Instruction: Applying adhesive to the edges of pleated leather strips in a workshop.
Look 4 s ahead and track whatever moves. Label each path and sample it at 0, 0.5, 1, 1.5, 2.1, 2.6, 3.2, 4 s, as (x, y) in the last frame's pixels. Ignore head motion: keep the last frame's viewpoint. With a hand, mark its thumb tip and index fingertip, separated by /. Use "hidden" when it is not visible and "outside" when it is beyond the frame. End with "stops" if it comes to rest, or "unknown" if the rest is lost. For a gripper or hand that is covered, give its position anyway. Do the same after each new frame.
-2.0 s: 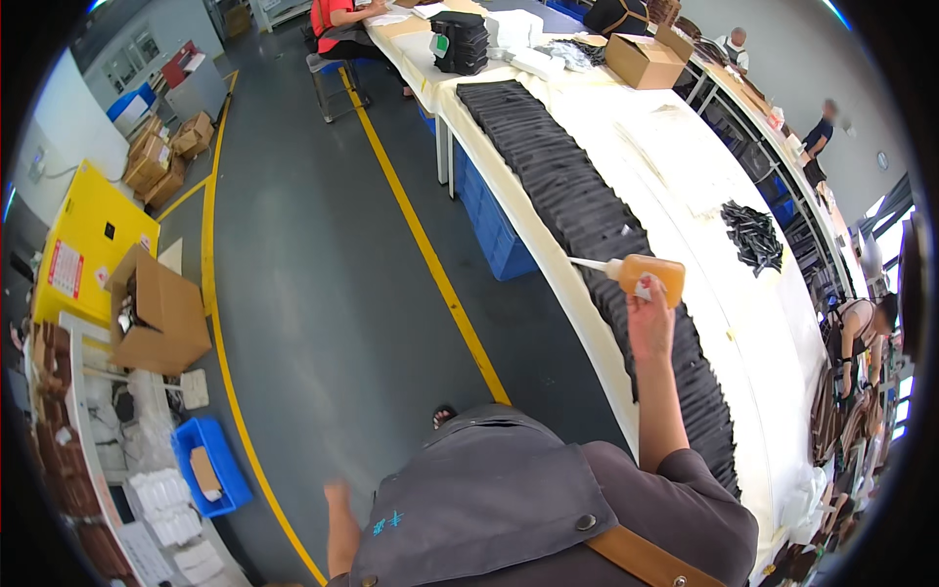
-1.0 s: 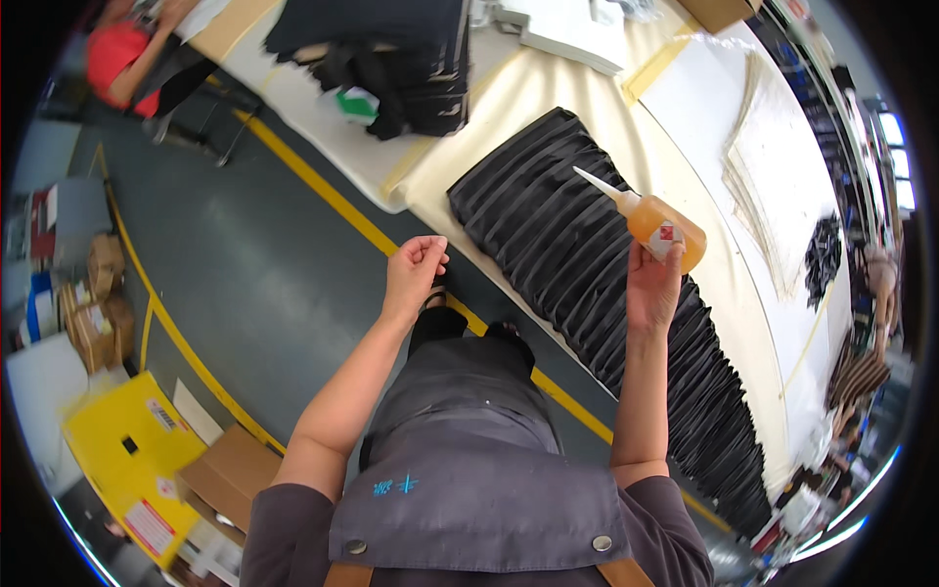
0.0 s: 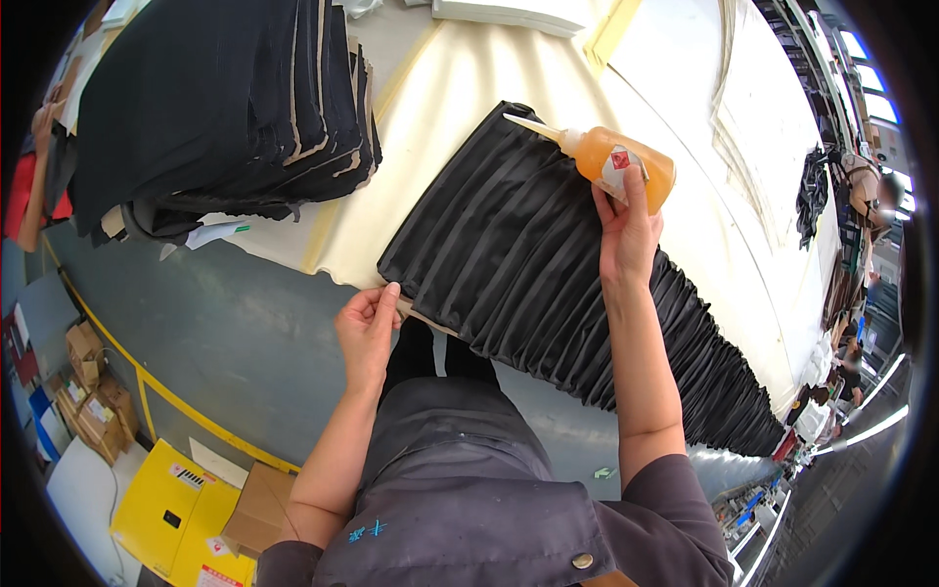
amber glue squeeze bottle with long nozzle: (619, 164) (626, 161) (652, 181) (651, 191) (643, 179) (638, 188) (617, 147) (615, 140)
left hand: (394, 287)/(398, 298) (394, 286)/(398, 298) (389, 281)/(380, 299) (506, 101)/(489, 99) (504, 96)/(494, 95) (492, 73)/(484, 85) (374, 276)/(357, 267) (393, 275)/(399, 279)
right hand: (636, 168)/(628, 158) (644, 166)/(636, 158) (678, 197)/(665, 179) (676, 205)/(663, 189) (669, 190)/(658, 174) (673, 200)/(658, 181) (639, 148)/(632, 141) (633, 142)/(632, 133)

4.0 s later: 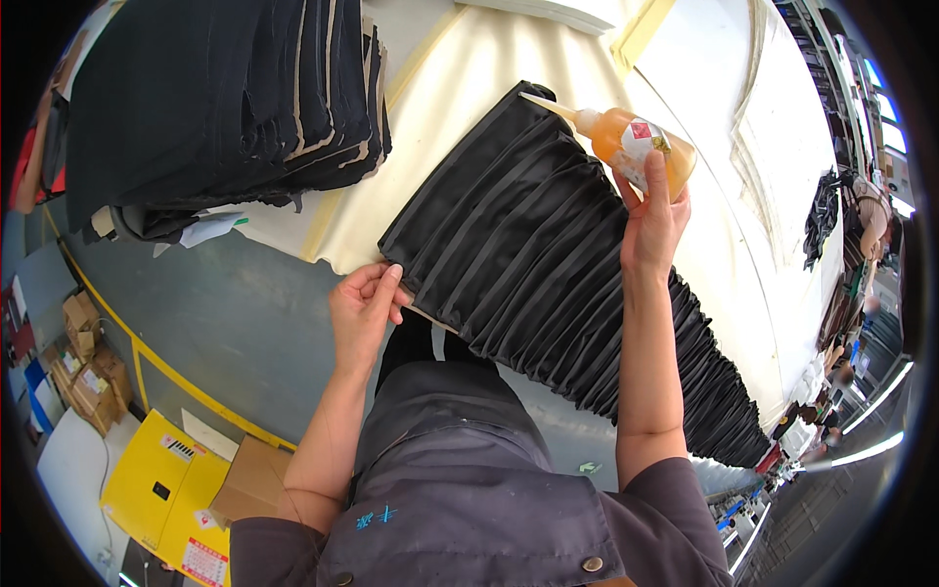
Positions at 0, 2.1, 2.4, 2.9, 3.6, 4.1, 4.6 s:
amber glue squeeze bottle with long nozzle: (637, 148) (539, 245) (517, 250) (662, 213) (655, 188) (627, 198) (592, 218)
left hand: (396, 267)/(402, 271) (398, 268)/(405, 274) (397, 263)/(404, 268) (404, 295)/(408, 293) (405, 285)/(412, 290) stops
right hand: (657, 154)/(654, 142) (553, 252)/(570, 227) (531, 262)/(552, 231) (697, 231)/(686, 205) (681, 194)/(675, 177) (649, 200)/(650, 184) (611, 223)/(618, 202)

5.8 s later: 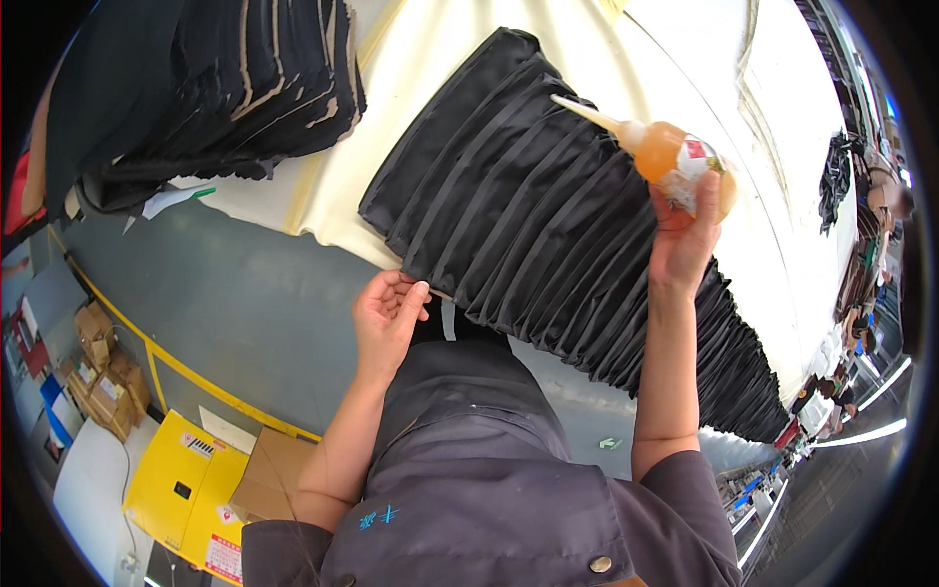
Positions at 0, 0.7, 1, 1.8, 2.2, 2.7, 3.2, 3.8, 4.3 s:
amber glue squeeze bottle with long nozzle: (679, 166) (646, 155) (630, 162) (578, 217) (532, 250) (696, 218) (689, 195) (682, 180) (670, 174)
left hand: (421, 285)/(417, 281) (418, 279)/(416, 279) (420, 278)/(418, 278) (423, 277)/(422, 279) (420, 272)/(421, 270) (482, 323)/(477, 312) (446, 301)/(446, 298) (431, 293)/(437, 293) (434, 293)/(438, 293)
right hand: (718, 179)/(703, 157) (678, 156)/(669, 140) (661, 165)/(654, 144) (598, 221)/(608, 193) (545, 260)/(562, 228) (725, 234)/(698, 196) (723, 209)/(711, 185) (713, 192)/(704, 168) (702, 182)/(692, 160)

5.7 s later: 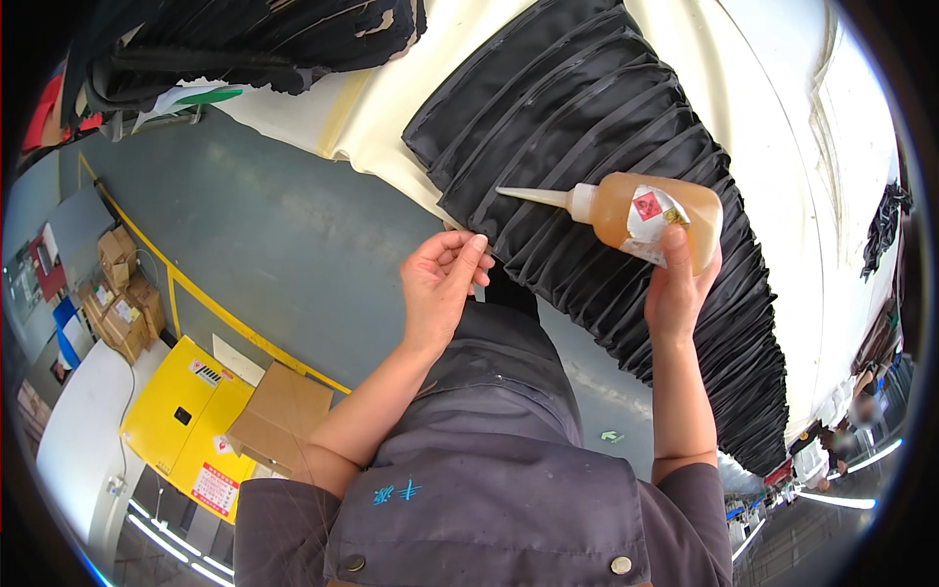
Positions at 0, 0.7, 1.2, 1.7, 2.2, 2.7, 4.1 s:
amber glue squeeze bottle with long nozzle: (648, 216) (776, 210) (764, 185) (738, 189) (701, 204) (662, 240) (761, 201)
left hand: (478, 239)/(481, 242) (496, 275)/(498, 267) (492, 267)/(490, 264) (489, 266)/(489, 261) (490, 262)/(493, 261) (489, 262)/(496, 260) (510, 284)/(506, 286)
right hand: (673, 226)/(678, 197) (806, 237)/(791, 208) (794, 204)/(784, 179) (770, 203)/(759, 178) (733, 220)/(729, 190) (687, 254)/(689, 222) (791, 220)/(783, 194)

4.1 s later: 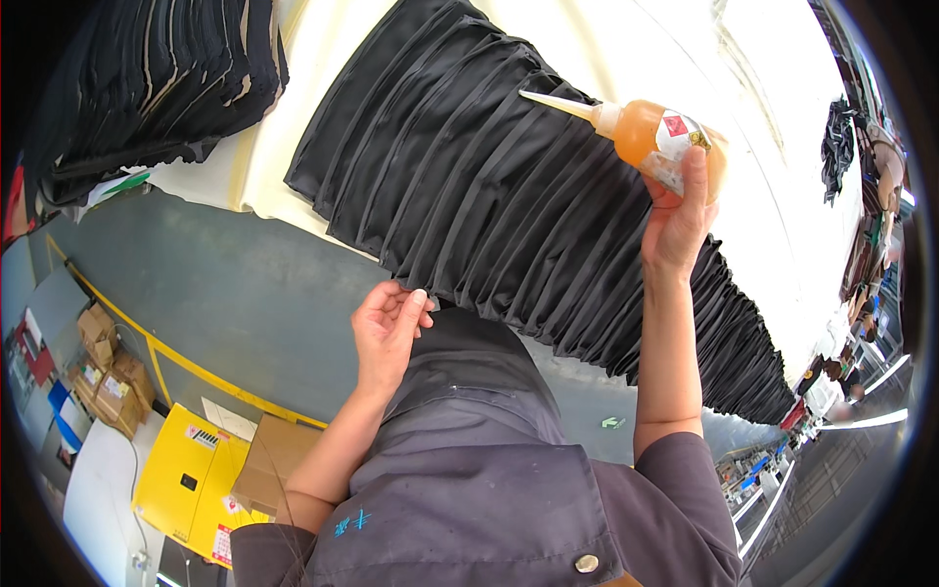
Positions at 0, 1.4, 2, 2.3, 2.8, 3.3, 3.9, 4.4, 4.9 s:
amber glue squeeze bottle with long nozzle: (663, 144) (569, 234) (684, 188) (689, 165) (680, 161) (656, 174) (633, 191) (612, 215) (570, 257)
left hand: (419, 293)/(418, 296) (418, 292)/(421, 295) (447, 314)/(450, 305) (448, 302)/(447, 302) stops
right hand: (700, 152)/(690, 129) (597, 237)/(593, 203) (725, 203)/(710, 175) (725, 180)/(716, 155) (715, 168)/(705, 145) (688, 178)/(683, 154) (654, 197)/(667, 162) (639, 221)/(641, 188) (591, 265)/(600, 224)

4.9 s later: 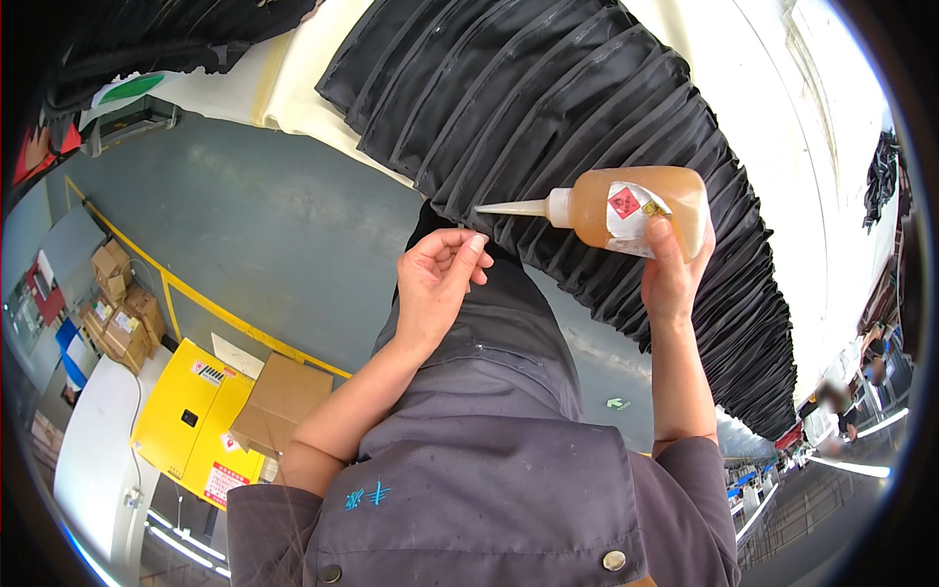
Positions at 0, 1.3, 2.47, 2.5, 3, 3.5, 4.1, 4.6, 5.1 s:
amber glue squeeze bottle with long nozzle: (629, 210) (764, 156) (724, 175) (722, 177) (686, 196) (644, 237) (775, 177) (766, 173) (732, 188)
left hand: (478, 241)/(484, 243) (498, 245)/(495, 246) (498, 253)/(498, 252) unknown
right hand: (655, 221)/(664, 182) (799, 179)/(786, 151) (758, 187)/(747, 157) (755, 189)/(745, 159) (712, 204)/(713, 175) (671, 245)/(673, 209) (808, 201)/(796, 172) (798, 187)/(788, 161) (762, 200)/(753, 172)

